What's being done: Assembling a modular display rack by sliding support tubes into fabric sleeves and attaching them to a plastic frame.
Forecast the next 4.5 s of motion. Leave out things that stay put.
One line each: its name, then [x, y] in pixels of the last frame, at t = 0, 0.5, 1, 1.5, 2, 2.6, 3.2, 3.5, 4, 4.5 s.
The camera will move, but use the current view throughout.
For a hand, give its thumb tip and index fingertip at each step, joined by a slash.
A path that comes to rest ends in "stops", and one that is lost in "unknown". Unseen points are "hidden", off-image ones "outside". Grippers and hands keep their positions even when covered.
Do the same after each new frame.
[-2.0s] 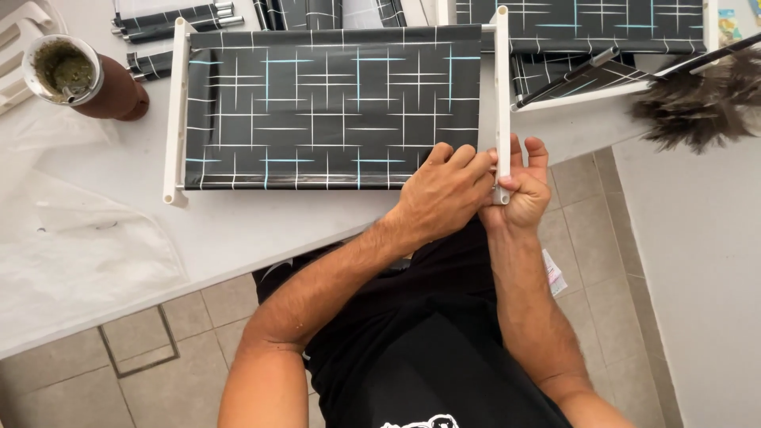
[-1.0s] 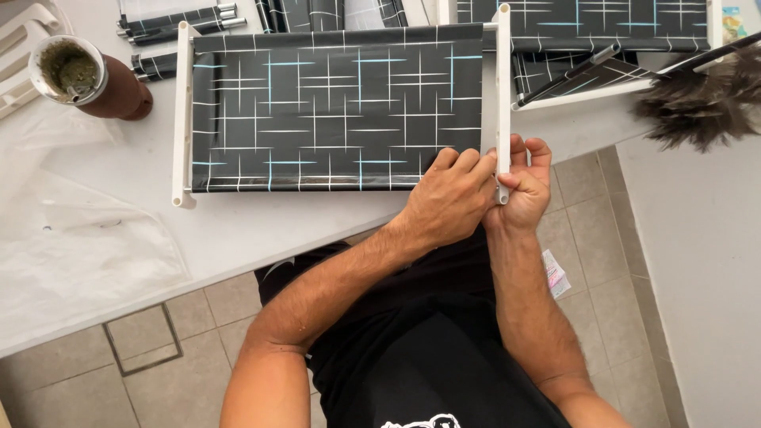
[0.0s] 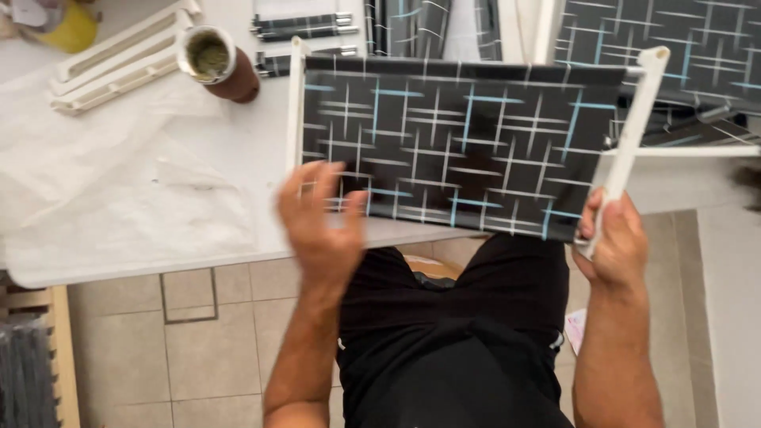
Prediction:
black patterned shelf panel with white end brackets: [458, 145] [453, 199] [456, 202] [450, 247] [447, 280] [437, 298] [437, 287] [443, 283] [450, 271] [450, 247]
left hand: [359, 187]/[334, 164] [274, 272]/[282, 218] [286, 266]/[287, 214] [236, 244]/[230, 184] [238, 285]/[274, 248] [257, 287]/[294, 276] [273, 289]/[304, 269] [258, 263]/[305, 248] [284, 298]/[289, 288] [270, 338]/[295, 316]
right hand: [612, 200]/[593, 204] [634, 207]/[601, 219] [618, 213]/[567, 207] [686, 192]/[651, 135] [677, 225]/[648, 228] [624, 244]/[586, 259] [602, 223]/[566, 224] [602, 247]/[554, 239] [578, 283]/[570, 268] [598, 251]/[587, 217]

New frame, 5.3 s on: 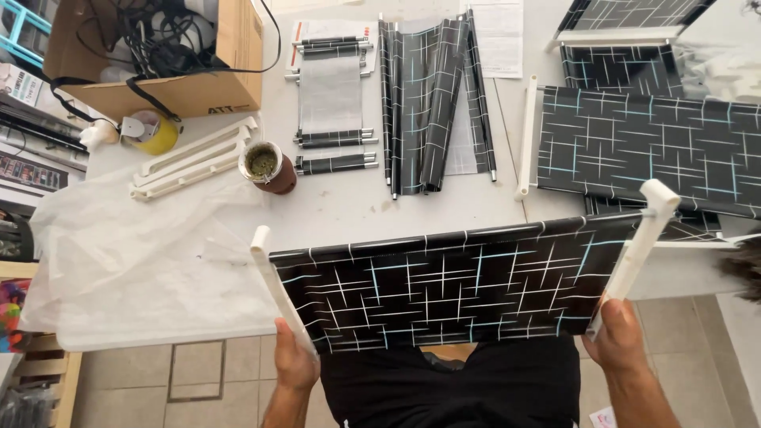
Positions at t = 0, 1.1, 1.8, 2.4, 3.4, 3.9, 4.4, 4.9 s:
black patterned shelf panel with white end brackets: [452, 289] [497, 133] [612, 145] stops
curled black patterned fabric sleeve with tubes: [428, 107] [428, 107] [428, 107] [427, 102] [431, 210] [410, 259] [419, 237] [417, 232]
left hand: [278, 318]/[310, 291] [415, 263]/[407, 279] [511, 234]/[500, 208] [427, 185]/[438, 161] [397, 276]/[382, 247] [335, 270]/[338, 266] [342, 210]/[352, 209] [349, 144]/[360, 137]
right hand: [607, 298]/[575, 298] [494, 274]/[499, 264] [480, 274]/[489, 273] [477, 276]/[484, 273] [473, 280]/[481, 276] [481, 274]/[507, 242] [492, 273]/[515, 249] [494, 269]/[508, 250]

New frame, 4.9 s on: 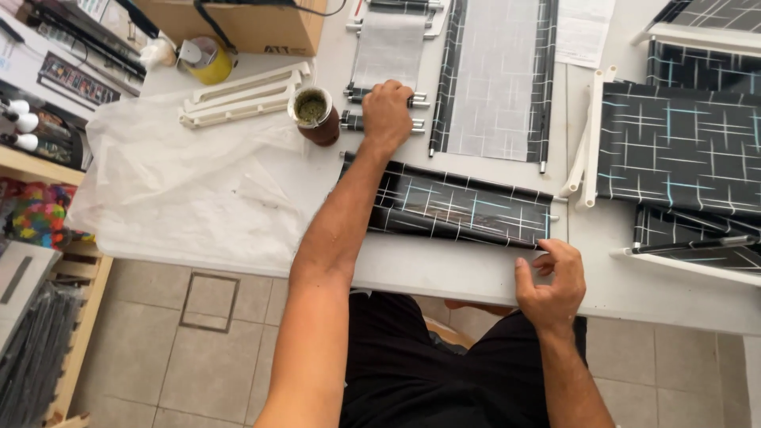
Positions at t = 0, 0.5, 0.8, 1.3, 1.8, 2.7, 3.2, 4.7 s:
white plastic side bracket: [238, 112] [238, 112] [238, 112] [238, 112] [244, 118] [182, 204] [442, 271] [472, 248]
brown mate cup with metal straw: [314, 115] [314, 115] [314, 115] [314, 115] [314, 115] [314, 115] [314, 115] [342, 170]
left hand: [398, 105]/[411, 99] [412, 108]/[415, 95] [427, 204]/[426, 198] [243, 120]/[241, 109] [245, 120]/[256, 107] [211, 218]/[208, 206] [451, 278]/[443, 268] [379, 187]/[321, 114]
right hand: [522, 256]/[543, 239] [527, 256]/[550, 240] [529, 258]/[561, 238] [522, 255]/[545, 237] [519, 252]/[539, 233] [522, 255]/[545, 240] [452, 323]/[461, 279] [532, 260]/[520, 249]

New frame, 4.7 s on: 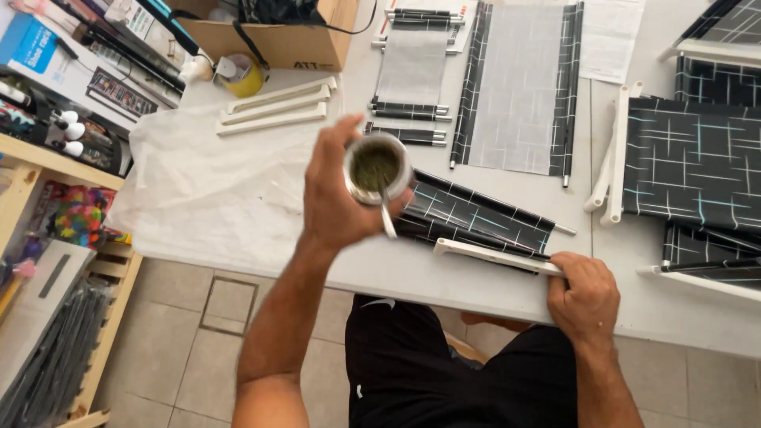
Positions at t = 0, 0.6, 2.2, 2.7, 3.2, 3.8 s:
white plastic side bracket: [499, 257] [499, 256] [548, 252] [519, 251] [509, 261] [513, 258]
brown mate cup with metal straw: [377, 174] [530, 347] hidden [671, 8] stops
left hand: [413, 190]/[362, 118] [558, 408]/[567, 292] unknown
right hand: [562, 272]/[550, 260] [560, 276]/[551, 260] [583, 269]/[573, 258] [571, 268]/[563, 258] [561, 268]/[557, 267] [567, 271]/[560, 263]

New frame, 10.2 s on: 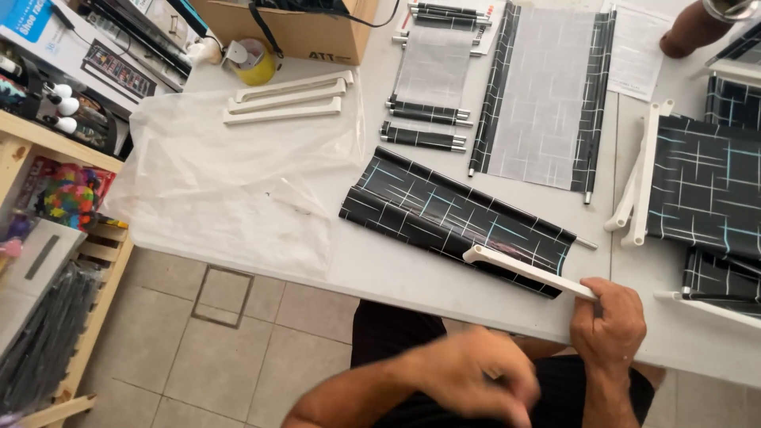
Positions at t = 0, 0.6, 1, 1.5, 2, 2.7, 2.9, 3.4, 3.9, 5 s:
white plastic side bracket: [533, 272] [546, 281] [528, 291] stops
left hand: [523, 412]/[531, 409] [490, 280]/[457, 294] stops

